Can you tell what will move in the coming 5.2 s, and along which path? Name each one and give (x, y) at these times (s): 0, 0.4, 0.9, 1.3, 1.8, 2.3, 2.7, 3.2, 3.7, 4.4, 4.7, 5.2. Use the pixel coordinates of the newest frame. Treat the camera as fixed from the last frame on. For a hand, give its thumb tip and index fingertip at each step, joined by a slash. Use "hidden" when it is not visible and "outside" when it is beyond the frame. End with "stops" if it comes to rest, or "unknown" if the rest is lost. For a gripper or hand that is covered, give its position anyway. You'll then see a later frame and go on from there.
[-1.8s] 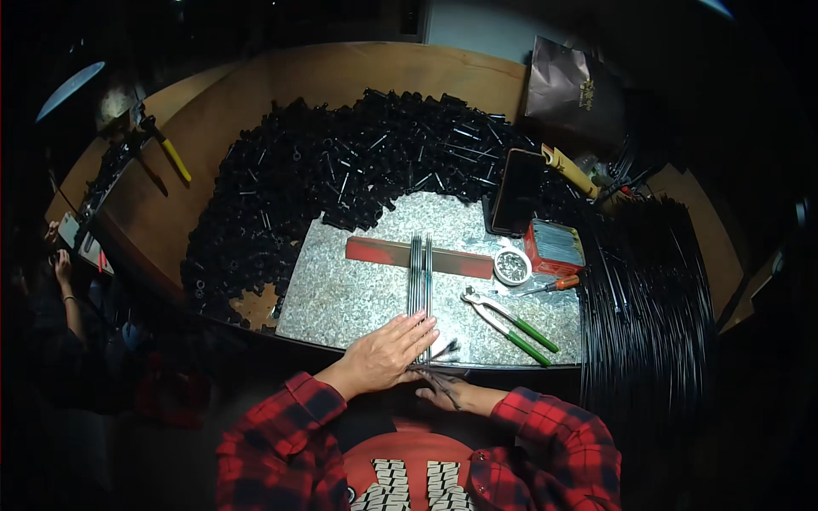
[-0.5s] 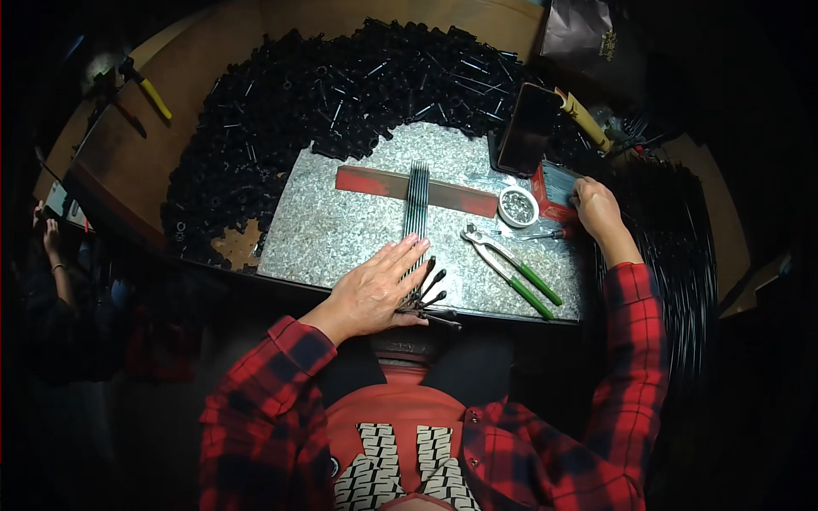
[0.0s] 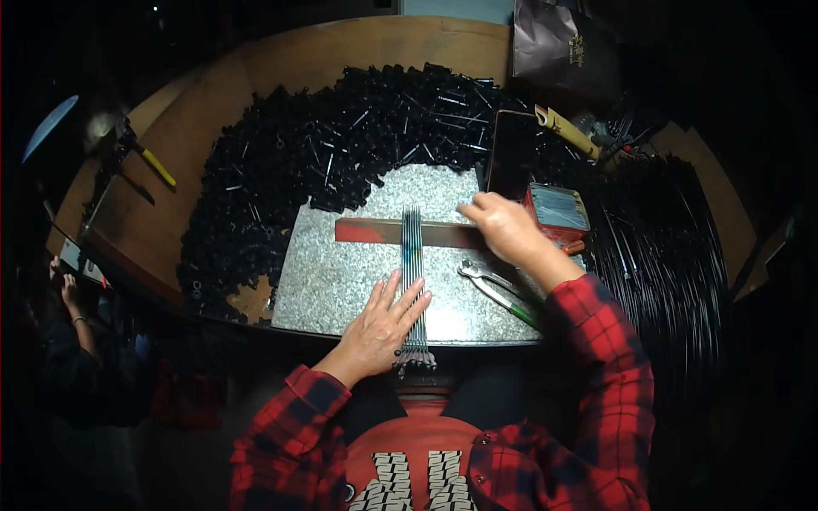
thin metal wire: hidden hidden hidden hidden hidden hidden hidden (448, 208) (433, 214) (430, 216) stops
left hand: (397, 335)/(427, 294) (405, 334)/(423, 294) (420, 343)/(428, 293) (401, 328)/(426, 293) (400, 330)/(427, 291) (404, 338)/(427, 295) (423, 351)/(428, 293) stops
right hand: (483, 218)/(465, 208) (451, 222)/(440, 213) (446, 220)/(436, 211) (457, 216)/(458, 216) (448, 216)/(447, 216) (537, 183)/(534, 181) (577, 213)/(575, 211) (481, 214)/(465, 207) (457, 217)/(456, 214) (457, 217)/(456, 215) (457, 218)/(454, 215) (451, 216)/(444, 211)

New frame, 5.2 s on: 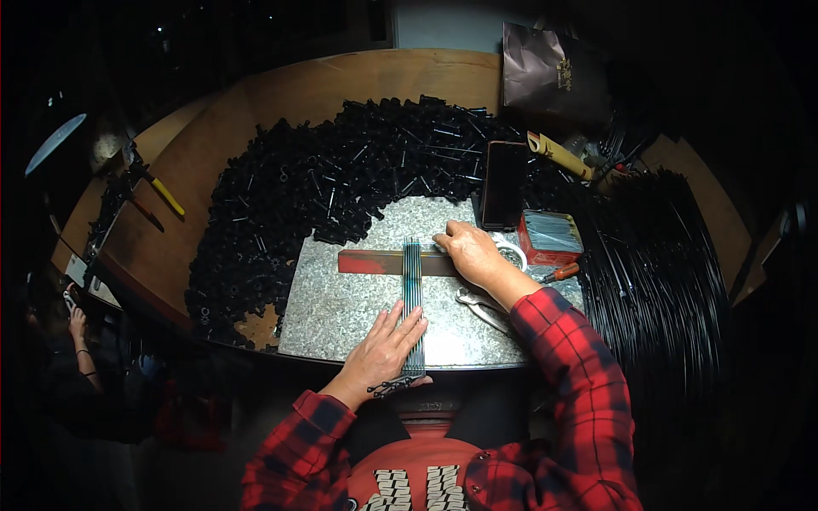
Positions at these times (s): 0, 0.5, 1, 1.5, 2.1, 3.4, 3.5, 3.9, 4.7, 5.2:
bundle of black umbrella ribs: hidden (413, 309) (411, 308) (413, 308) hidden (413, 309) (412, 309) (412, 310) (413, 318) (397, 331)
right hand: (449, 245)/(442, 241) (446, 242)/(443, 241) (444, 242)/(443, 241) (444, 242)/(443, 240) (439, 242)/(437, 240) (437, 244)/(432, 239) (437, 243)/(432, 238) (439, 244)/(428, 235) (569, 233)/(566, 234) (571, 233)/(581, 229)

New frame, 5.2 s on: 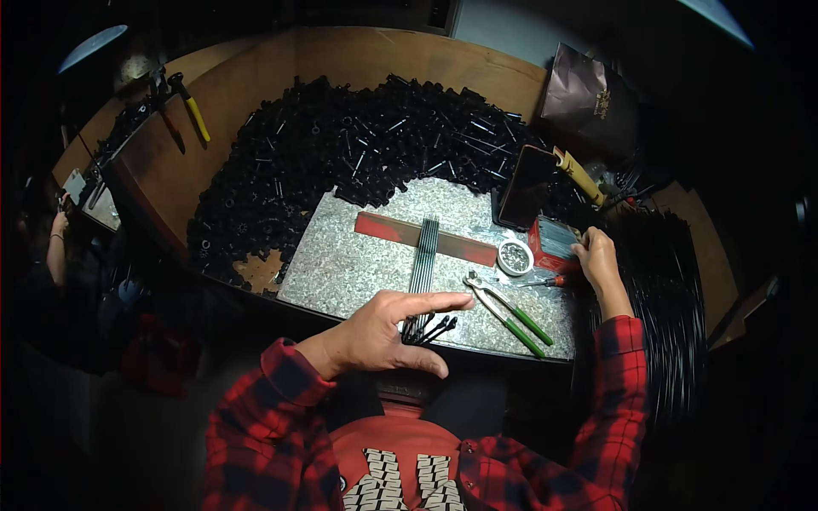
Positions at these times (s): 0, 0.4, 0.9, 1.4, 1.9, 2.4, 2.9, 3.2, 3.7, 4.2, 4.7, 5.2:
bundle of black umbrella ribs: (418, 291) (432, 292) (429, 299) (426, 301) (426, 305) (426, 308) (426, 309) (426, 309) (427, 310) (430, 316) (429, 319) (559, 282)
thin metal wire: hidden hidden (556, 223) (468, 294) (463, 304) (470, 310) (463, 310) (461, 311) (468, 314) (441, 320) (426, 326) hidden
left hand: (443, 374)/(466, 297) (458, 337)/(472, 309) (452, 315)/(456, 299) (458, 315)/(460, 298) (464, 325)/(463, 309) (462, 333)/(464, 310) (444, 343)/(449, 307) (449, 341)/(451, 310) (454, 342)/(454, 313) (463, 354)/(468, 322) (429, 370)/(445, 318) (466, 351)/(476, 313)
right hand: (577, 247)/(587, 244) (580, 228)/(584, 231) (566, 222)/(564, 220) (507, 321)/(485, 292) (509, 319)/(482, 295) (508, 316)/(495, 304) (506, 316)/(488, 304) (506, 319)/(485, 303) (507, 319)/(497, 305) (489, 336)/(484, 310) (460, 339)/(458, 321) (710, 207)/(712, 168)

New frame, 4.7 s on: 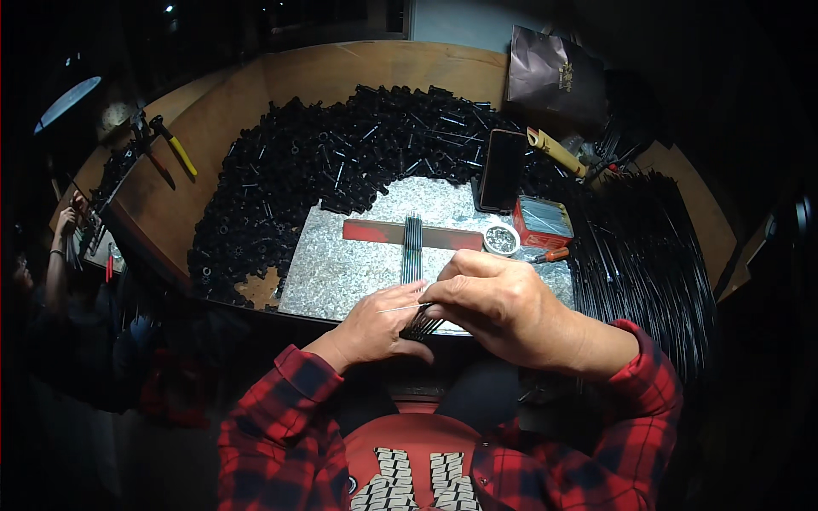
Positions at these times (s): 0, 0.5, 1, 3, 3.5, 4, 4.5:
bundle of black umbrella ribs: (415, 307) (524, 247) (368, 275) (439, 308) (444, 312) (428, 347) (425, 351)
left hand: (428, 358)/(436, 306) (456, 332)/(461, 295) (349, 244)/(359, 248) (441, 294)/(443, 237) (450, 317)/(451, 264) (394, 328)/(351, 254) (402, 303)/(403, 289)
right hand: (439, 317)/(432, 299) (658, 139)/(655, 102) (448, 272)/(439, 239) (412, 362)/(402, 343) (452, 328)/(407, 313) (418, 319)/(414, 326) (416, 325)/(410, 323)

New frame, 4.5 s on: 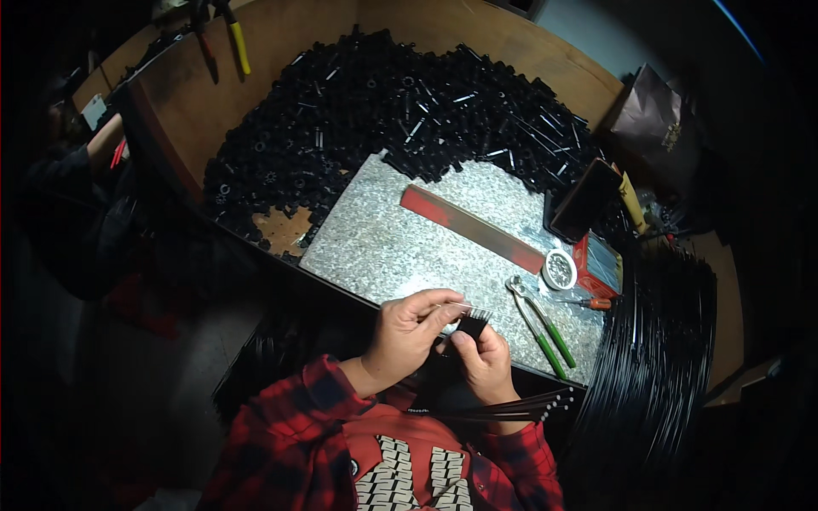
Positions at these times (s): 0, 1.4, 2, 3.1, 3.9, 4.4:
left hand: (455, 310)/(458, 293) (320, 140)/(330, 135) (335, 151)/(336, 142) (325, 139)/(335, 131) (314, 137)/(323, 132) (317, 141)/(323, 138)

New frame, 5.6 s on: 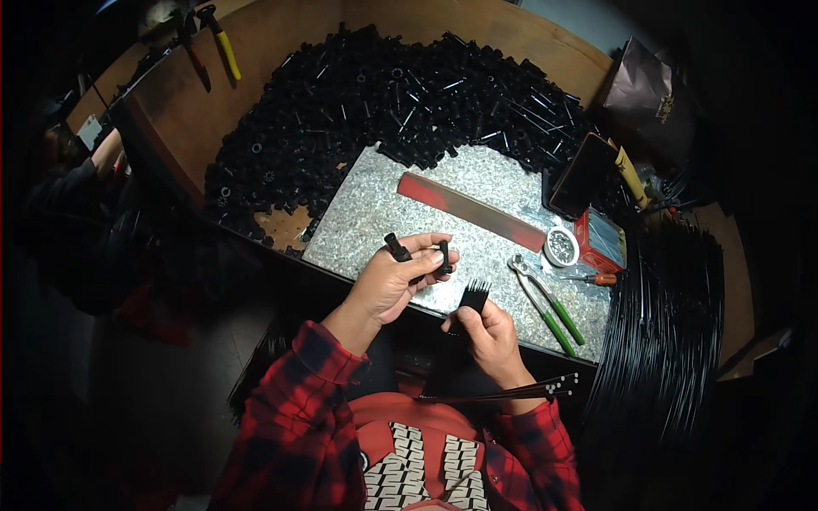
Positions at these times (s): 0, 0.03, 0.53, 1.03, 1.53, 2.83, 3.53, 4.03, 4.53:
bundle of black umbrella ribs: (458, 341) (458, 343) (450, 347) (450, 344) (449, 342) (450, 341) (448, 354) (447, 357) (443, 357)
black plastic umbrella runner tube: (399, 250) (399, 252) (408, 260) (401, 257) (406, 257) (411, 284) (404, 293) (402, 299) (393, 305)
black plastic umbrella top notch: (445, 258) (445, 260) (450, 267) (447, 266) (451, 270) (453, 278) (452, 297) (446, 296) (438, 294)
left hand: (439, 257)/(446, 240) (439, 258)/(446, 241) (448, 267)/(453, 245) (440, 262)/(450, 246) (444, 266)/(454, 252) (451, 292)/(458, 278) (447, 309)/(457, 291) (444, 310)/(447, 290) (434, 302)/(446, 293)
right hand: (459, 310)/(452, 320) (460, 311)/(452, 320) (453, 316)/(444, 320) (451, 314)/(443, 318) (448, 314)/(442, 317) (450, 315)/(447, 310) (447, 322)/(436, 321) (442, 328)/(433, 323) (439, 326)/(435, 334)

